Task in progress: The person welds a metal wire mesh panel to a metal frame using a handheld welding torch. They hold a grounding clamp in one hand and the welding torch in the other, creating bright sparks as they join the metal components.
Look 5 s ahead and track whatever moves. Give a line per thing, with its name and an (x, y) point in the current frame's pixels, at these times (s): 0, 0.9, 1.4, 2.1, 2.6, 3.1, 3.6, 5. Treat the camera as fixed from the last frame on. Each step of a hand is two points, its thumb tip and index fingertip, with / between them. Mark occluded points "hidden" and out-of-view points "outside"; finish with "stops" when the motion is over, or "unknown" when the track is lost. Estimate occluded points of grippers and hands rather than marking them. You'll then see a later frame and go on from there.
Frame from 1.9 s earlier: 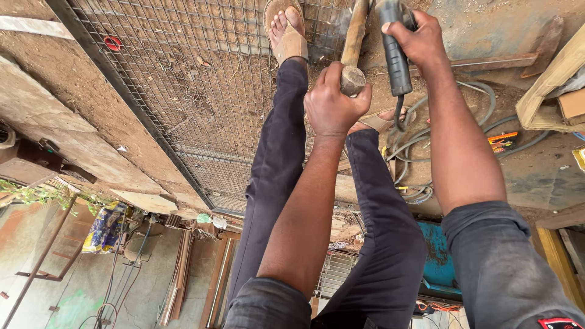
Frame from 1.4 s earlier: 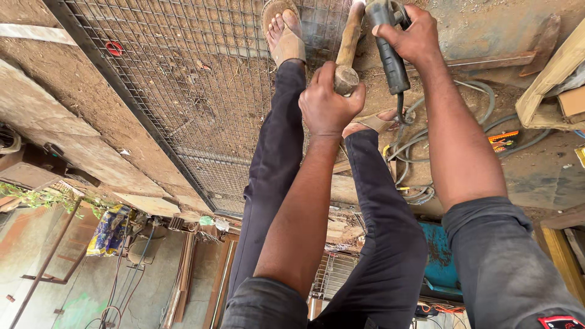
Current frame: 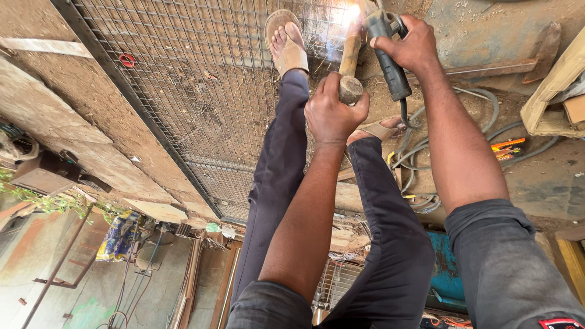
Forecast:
hammer with pale wooden handle: (348, 66) (349, 69) (350, 66) (351, 71) (345, 78) (317, 130) (325, 123) (318, 104)
black welding electrode holder: (386, 48) (384, 50) (404, 48) (404, 54) (409, 73) (416, 101) (401, 110) (374, 81)
left hand: (363, 92)/(341, 79) (366, 95)/(343, 82) (361, 90)/(338, 76) (365, 97)/(344, 84) (357, 105)/(339, 91) (325, 145)/(310, 139) (329, 136)/(315, 132) (326, 118)/(308, 116)
right hand: (376, 44)/(389, 31) (373, 46)/(388, 31) (397, 37)/(408, 25) (398, 44)/(409, 30) (406, 62)/(419, 49) (415, 85)/(428, 79) (396, 105)/(405, 91) (368, 79)/(377, 70)

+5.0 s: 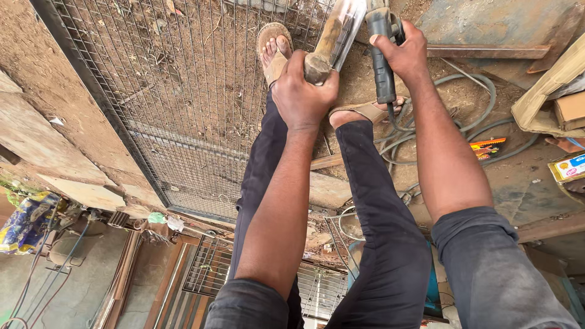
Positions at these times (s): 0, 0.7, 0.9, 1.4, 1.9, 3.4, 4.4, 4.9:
hammer with pale wooden handle: (324, 48) (326, 50) (328, 47) (328, 46) (331, 47) outside outside outside
black welding electrode holder: (381, 44) (377, 43) (377, 39) (375, 40) (371, 42) outside outside outside
left hand: (331, 69)/(310, 63) (338, 71)/(314, 59) (340, 71)/(316, 60) (340, 71)/(318, 62) (342, 75)/(319, 62) outside outside outside
right hand: (376, 40)/(386, 32) (371, 41)/(384, 35) (370, 41)/(384, 35) (369, 42)/(383, 34) (364, 46)/(386, 30) outside outside outside

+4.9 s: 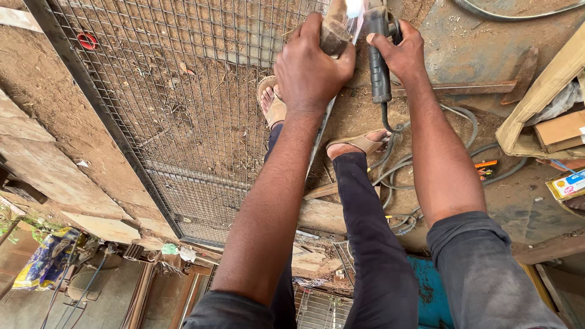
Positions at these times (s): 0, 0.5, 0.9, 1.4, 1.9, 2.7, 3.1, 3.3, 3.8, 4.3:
hammer with pale wooden handle: (335, 25) (334, 25) (334, 27) (336, 26) (336, 27) (334, 28) (332, 29) (333, 31) (334, 30) (326, 46)
black welding electrode holder: (378, 40) (377, 39) (377, 40) (377, 40) (374, 44) (373, 44) (371, 43) (371, 44) (420, 48) (415, 100)
left hand: (346, 43)/(321, 23) (348, 46)/(321, 29) (346, 48)/(321, 34) (349, 46)/(323, 31) (351, 47)/(321, 33) (346, 48)/(320, 34) (345, 51)/(319, 33) (347, 52)/(320, 36) (345, 49)/(322, 38) (334, 58)/(317, 34)
right hand: (373, 38)/(384, 34) (373, 37)/(384, 35) (373, 38)/(383, 34) (374, 38)/(386, 33) (369, 44)/(385, 36) (365, 45)/(381, 35) (366, 44)/(383, 32) (366, 45)/(383, 34) (417, 47)/(426, 36) (407, 108)/(421, 97)

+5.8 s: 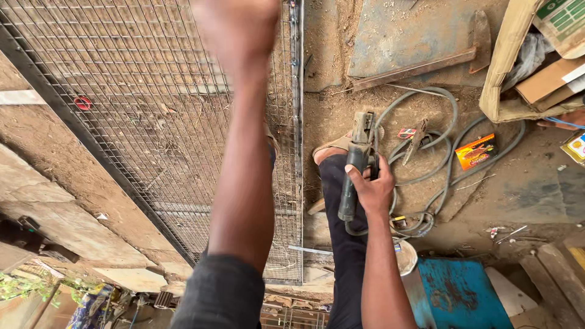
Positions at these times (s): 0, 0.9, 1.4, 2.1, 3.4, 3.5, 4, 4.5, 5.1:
hammer with pale wooden handle: hidden hidden (276, 22) (224, 114) (244, 97) stops
black welding electrode holder: (356, 163) (356, 163) (361, 163) (319, 116) (299, 36) stops
left hand: outside/(242, 15) outside/(260, 9) (292, 23)/(275, 31) (219, 130)/(211, 128) (239, 110)/(234, 110) stops
right hand: (348, 168)/(366, 156) (348, 168)/(363, 156) (352, 165)/(368, 153) (310, 132)/(334, 111) (311, 38)/(317, 24) stops

